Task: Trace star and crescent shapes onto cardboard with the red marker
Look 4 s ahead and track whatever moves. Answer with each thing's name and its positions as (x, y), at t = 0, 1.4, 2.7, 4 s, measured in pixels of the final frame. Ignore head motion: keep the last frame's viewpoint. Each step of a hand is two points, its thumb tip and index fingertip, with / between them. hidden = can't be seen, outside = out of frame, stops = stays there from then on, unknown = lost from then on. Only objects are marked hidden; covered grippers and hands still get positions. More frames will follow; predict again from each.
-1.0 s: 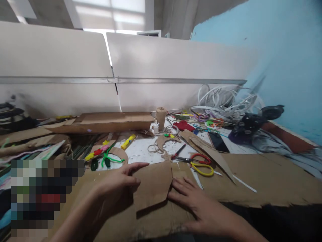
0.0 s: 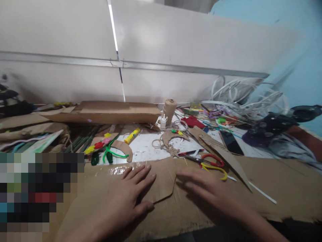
red and black marker: (187, 153) (180, 141) (172, 164) (173, 171)
twine star: (174, 153) (175, 153) (161, 181) (163, 178)
twine crescent with felt flowers: (169, 136) (169, 136) (158, 148) (157, 148)
left hand: (151, 202)/(157, 173) (154, 211)/(162, 186) (155, 215)/(153, 203) (155, 198)/(163, 180)
right hand: (186, 180)/(177, 173) (179, 151)/(180, 148) (168, 176)/(169, 178) (168, 177)/(164, 176)

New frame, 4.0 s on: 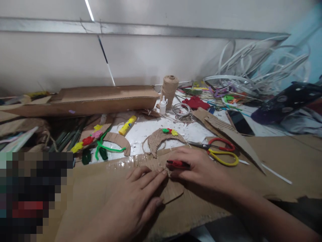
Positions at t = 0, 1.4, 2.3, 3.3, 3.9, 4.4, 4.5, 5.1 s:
red and black marker: (178, 164) (188, 138) (184, 145) (183, 146) (184, 145) (184, 144) (184, 144) (178, 139)
left hand: (159, 196)/(167, 174) (172, 213)/(172, 180) (172, 205)/(169, 178) (150, 185)/(165, 181) (150, 187)/(165, 182) (150, 187)/(165, 181) (150, 187)/(165, 181) (151, 190)/(168, 185)
right hand: (173, 170)/(168, 170) (180, 138)/(176, 145) (170, 153)/(174, 152) (170, 155)/(174, 155) (172, 155)/(176, 154) (172, 156)/(177, 153) (173, 156)/(177, 154) (170, 150)/(172, 146)

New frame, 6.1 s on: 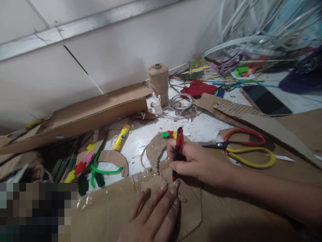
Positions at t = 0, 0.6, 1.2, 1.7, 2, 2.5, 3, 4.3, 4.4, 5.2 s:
red and black marker: (178, 153) (181, 151) (185, 151) (191, 155) (198, 163) (205, 168) (207, 171) (210, 170) (209, 172) (211, 176)
left hand: (159, 215)/(176, 204) (158, 214)/(177, 202) (161, 216)/(176, 203) (162, 218)/(177, 204) (167, 220)/(175, 202) outside/(175, 202) outside/(176, 201) outside/(177, 201) outside/(177, 200) (179, 238)/(178, 201)
right hand: (173, 172)/(175, 165) (178, 167)/(178, 163) (181, 167)/(183, 162) (186, 171)/(189, 168) (187, 177)/(191, 175) (189, 180)/(194, 178) (190, 182)/(196, 181) (191, 179)/(199, 180) (191, 181)/(197, 181) (192, 188)/(200, 186)

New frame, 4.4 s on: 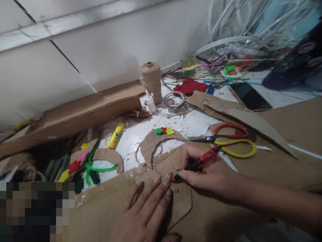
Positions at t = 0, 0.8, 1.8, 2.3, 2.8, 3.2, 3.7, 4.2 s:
red and black marker: (197, 163) (199, 167) (205, 172) (211, 187) (213, 205) (221, 205) (225, 196) (217, 202)
left hand: (177, 229)/(170, 192) (171, 225)/(171, 192) (167, 225)/(173, 193) (149, 203)/(167, 189) (148, 206)/(168, 187) (145, 209)/(167, 187) (148, 208)/(168, 188) (151, 203)/(167, 188)
right hand: (182, 173)/(187, 172) (182, 179)/(190, 177) (189, 186)/(196, 183) (187, 193)/(194, 199) (184, 203)/(193, 210) (192, 199)/(198, 206) (193, 193)/(200, 200) (187, 201)/(195, 206)

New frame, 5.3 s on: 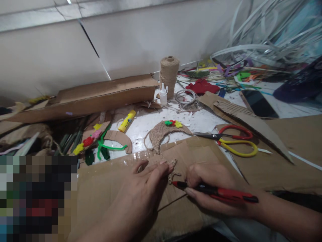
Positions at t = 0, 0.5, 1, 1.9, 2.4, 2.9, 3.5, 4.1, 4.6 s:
red and black marker: (214, 192) (214, 194) (213, 201) (216, 186) (203, 178) (200, 177) (187, 184) (172, 189) (150, 175)
left hand: (158, 179)/(171, 169) (156, 180)/(171, 168) (156, 182)/(172, 171) (157, 181)/(172, 172) (162, 184)/(176, 174) (161, 188)/(178, 178) (162, 190)/(177, 180) (163, 176)/(170, 177) (157, 183)/(155, 161)
right hand: (188, 187)/(195, 193) (189, 192)/(196, 197) (187, 191)/(194, 202) (190, 178)/(183, 174) (187, 177)/(176, 168) (185, 176)/(175, 168) (181, 182)/(167, 176) (180, 187)/(158, 172) (179, 188)/(160, 177)

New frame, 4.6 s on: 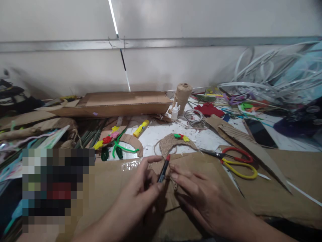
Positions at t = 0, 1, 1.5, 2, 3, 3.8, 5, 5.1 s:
red and black marker: (163, 175) (149, 160) (148, 163) (147, 165) (149, 166) (150, 169) (148, 167) (148, 167)
left hand: (169, 181)/(166, 164) (164, 161)/(163, 162) (158, 164)/(160, 162) (158, 165)/(161, 164) (158, 165)/(161, 165) (160, 169)/(166, 167) stops
right hand: (185, 193)/(170, 178) (186, 192)/(173, 185) (182, 193)/(174, 187) stops

